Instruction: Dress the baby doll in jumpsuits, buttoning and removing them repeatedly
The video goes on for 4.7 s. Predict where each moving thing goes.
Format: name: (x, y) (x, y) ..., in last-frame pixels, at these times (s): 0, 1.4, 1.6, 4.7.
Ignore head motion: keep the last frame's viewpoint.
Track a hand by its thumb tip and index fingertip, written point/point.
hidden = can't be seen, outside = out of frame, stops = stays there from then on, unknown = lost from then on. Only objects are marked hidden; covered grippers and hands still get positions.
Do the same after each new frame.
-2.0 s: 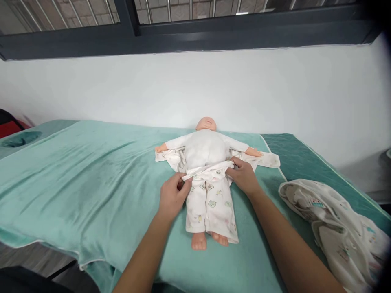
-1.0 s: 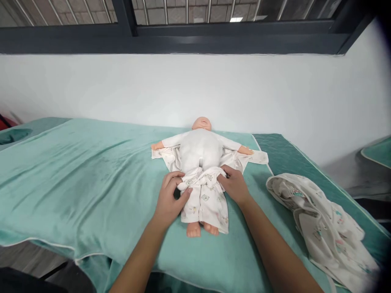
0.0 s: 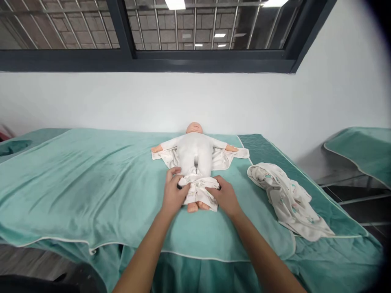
baby doll with white cloth body: (195, 149) (195, 149) (195, 149) (188, 130)
white baby pants with green and pink print: (199, 190) (216, 201) (217, 209) (161, 191)
left hand: (187, 183)/(187, 183) (206, 273)/(200, 220) (205, 190)/(193, 170) (192, 132)/(193, 141)
right hand: (208, 187)/(210, 186) (301, 212)/(277, 211) unknown

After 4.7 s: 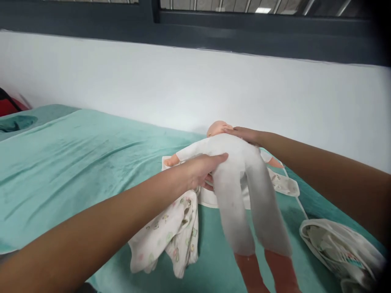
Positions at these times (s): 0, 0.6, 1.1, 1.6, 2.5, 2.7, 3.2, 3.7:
baby doll with white cloth body: (231, 156) (156, 141) (133, 147) stops
white baby pants with green and pink print: (170, 232) (170, 232) (170, 232) (170, 235) outside outside outside (278, 288)
cream baby wrap shirt with faint print: (257, 186) (257, 186) (257, 186) (224, 189) hidden hidden hidden hidden
left hand: (233, 155)/(226, 164) (143, 134)/(143, 139) (119, 142)/(121, 153) (181, 211)/(175, 207) (252, 247)/(284, 211) outside/(345, 284) unknown

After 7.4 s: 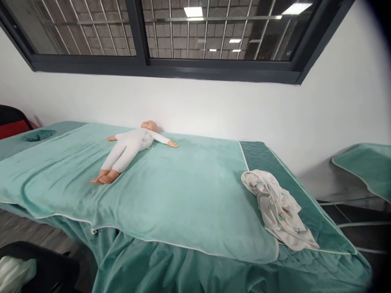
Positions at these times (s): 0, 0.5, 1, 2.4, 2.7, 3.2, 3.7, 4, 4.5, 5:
white baby shirt with teal-print sleeves: (269, 195) (269, 195) (269, 195) (225, 184) (225, 184) (227, 185) (232, 186) (233, 186) (229, 184) (196, 170)
white baby pants with teal print: (288, 224) (288, 224) (288, 224) (265, 176) (266, 200) (258, 215) (319, 187) (283, 195) (293, 204) (293, 204)
left hand: (133, 269)/(156, 241) (157, 228)/(163, 208) (186, 253)/(187, 257) (207, 166)/(212, 166) (201, 165)/(211, 164) (201, 165)/(210, 163) (201, 165)/(211, 163) (203, 164)/(212, 163) (226, 159)/(225, 161) (199, 139)/(201, 140)

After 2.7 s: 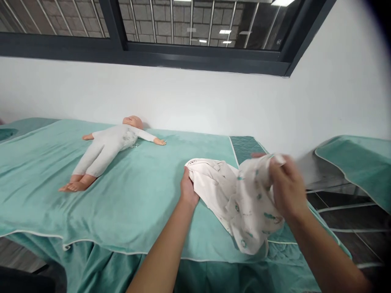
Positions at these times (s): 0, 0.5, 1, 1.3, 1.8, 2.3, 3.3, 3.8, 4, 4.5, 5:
white baby shirt with teal-print sleeves: (214, 186) (216, 187) (221, 187) (222, 189) (216, 192) (163, 190) (190, 184) (187, 178) (188, 179) (189, 168) (190, 164)
white baby pants with teal print: (257, 202) (248, 214) (308, 185) (272, 192) (282, 200) stops
left hand: (189, 165)/(200, 164) (189, 165)/(199, 162) (189, 165)/(200, 162) (191, 164)/(200, 162) (214, 161)/(212, 162) (176, 139)/(181, 141) (156, 149)/(156, 152) (176, 167)/(178, 165) (177, 164)/(177, 160) (181, 152)/(177, 145) (182, 150)/(177, 146)
right hand: (268, 164)/(259, 160) (257, 223)/(255, 222) (307, 190)/(321, 177) (275, 205)/(271, 189) (232, 173)/(231, 153) (186, 158)/(189, 152) unknown

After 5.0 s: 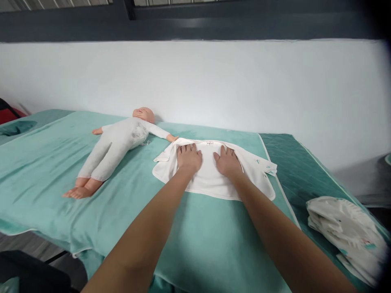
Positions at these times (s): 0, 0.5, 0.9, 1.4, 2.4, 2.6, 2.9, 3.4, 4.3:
left hand: (200, 150)/(194, 143) (197, 157)/(189, 149) (177, 168)/(181, 158) (157, 152)/(160, 155) (173, 178)/(174, 180) (173, 175)/(173, 180) (169, 170)/(172, 166) (175, 172)/(178, 170) (178, 141)/(177, 137)
right hand: (216, 153)/(224, 146) (212, 168)/(220, 157) (212, 182)/(218, 168) (192, 183)/(197, 169) (171, 192)/(174, 173) (182, 202)/(177, 183) (255, 163)/(255, 155) (232, 172)/(232, 162) (233, 172)/(234, 159)

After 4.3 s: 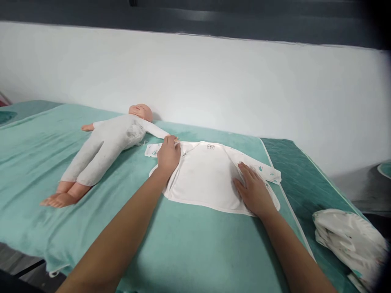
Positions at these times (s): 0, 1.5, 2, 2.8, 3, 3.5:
left hand: (178, 143)/(177, 138) (193, 155)/(196, 149) (192, 155)/(191, 143) (190, 154)/(189, 139) (191, 154)/(190, 140) (191, 154)/(193, 148)
right hand: (236, 179)/(237, 164) (237, 176)/(235, 165) (237, 176)/(235, 165) (244, 175)/(238, 164) stops

